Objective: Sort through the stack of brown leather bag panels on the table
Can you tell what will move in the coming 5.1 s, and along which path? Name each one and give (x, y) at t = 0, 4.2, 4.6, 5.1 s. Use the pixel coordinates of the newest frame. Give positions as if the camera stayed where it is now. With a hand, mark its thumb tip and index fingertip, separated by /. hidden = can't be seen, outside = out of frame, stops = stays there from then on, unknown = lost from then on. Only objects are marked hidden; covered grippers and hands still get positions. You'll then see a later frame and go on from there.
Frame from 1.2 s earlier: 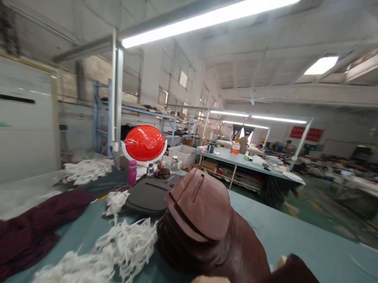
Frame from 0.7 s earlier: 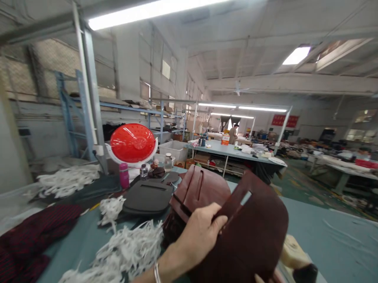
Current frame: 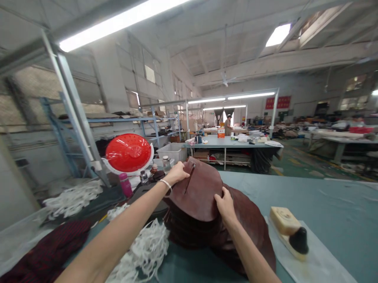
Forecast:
stack of brown leather bag panels: (194, 224) (217, 208) (219, 208) (219, 206)
left hand: (189, 176)/(183, 169) (183, 184)/(190, 187) unknown
right hand: (215, 195)/(219, 186) (241, 206)/(245, 201) stops

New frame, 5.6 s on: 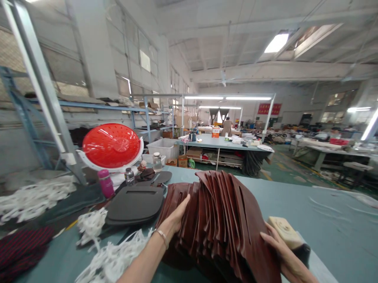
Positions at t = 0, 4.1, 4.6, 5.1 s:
stack of brown leather bag panels: (224, 224) outside outside outside
left hand: (192, 196)/(201, 205) outside outside outside

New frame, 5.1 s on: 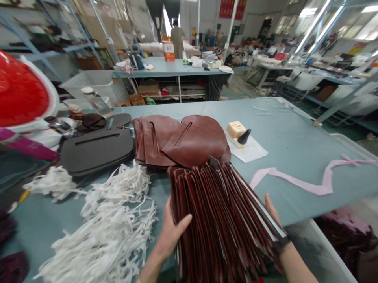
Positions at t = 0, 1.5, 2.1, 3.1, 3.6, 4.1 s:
stack of brown leather bag panels: (220, 224) (211, 221) (213, 217) (212, 218) (211, 221) (216, 220)
left hand: (188, 212)/(174, 194) (188, 200)/(177, 191) (189, 200)/(178, 191) (188, 200)/(178, 190) (188, 200)/(179, 190) (191, 202)/(181, 191)
right hand: (255, 195)/(239, 197) (230, 204)/(236, 182) (234, 193)/(238, 174) (234, 191)/(239, 174) (228, 196)/(234, 184) (252, 195)/(238, 195)

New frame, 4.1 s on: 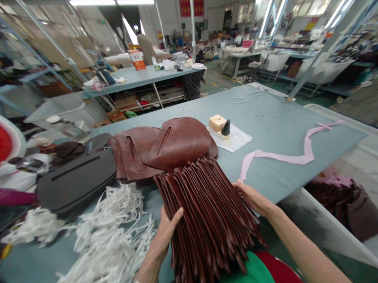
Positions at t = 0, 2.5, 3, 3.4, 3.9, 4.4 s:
stack of brown leather bag panels: (208, 216) (222, 200) stops
left hand: (180, 206)/(171, 198) (190, 193)/(177, 194) (190, 192)/(178, 193) (189, 192)/(180, 192) (191, 194)/(180, 189) (190, 193)/(180, 189)
right hand: (236, 183)/(226, 186) (245, 179)/(237, 170) (242, 182)/(236, 176) (244, 181)/(236, 178) (244, 184)/(237, 174) (242, 189)/(236, 181)

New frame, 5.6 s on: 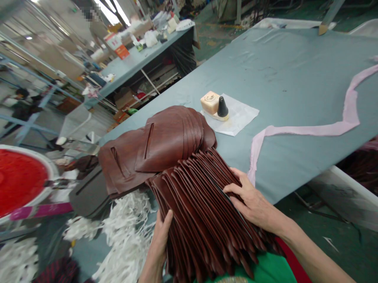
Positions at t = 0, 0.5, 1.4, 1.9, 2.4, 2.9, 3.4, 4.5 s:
stack of brown leather bag panels: (206, 212) (204, 214) (199, 215) stops
right hand: (235, 197)/(224, 192) (231, 207)/(224, 196) (230, 204)/(220, 201) (228, 206)/(218, 199) (223, 215)/(219, 204) (216, 214)/(217, 207) (219, 209)/(215, 207) (214, 218)/(212, 210)

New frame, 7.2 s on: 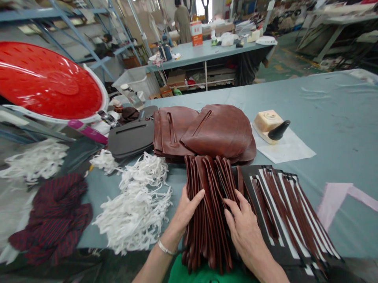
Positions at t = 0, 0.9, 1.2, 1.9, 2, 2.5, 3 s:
right hand: (230, 211)/(224, 199) (223, 213)/(221, 206) (219, 215)/(221, 206) (218, 218)/(219, 207) (218, 218)/(220, 207) (224, 214)/(216, 198) (219, 217)/(214, 200)

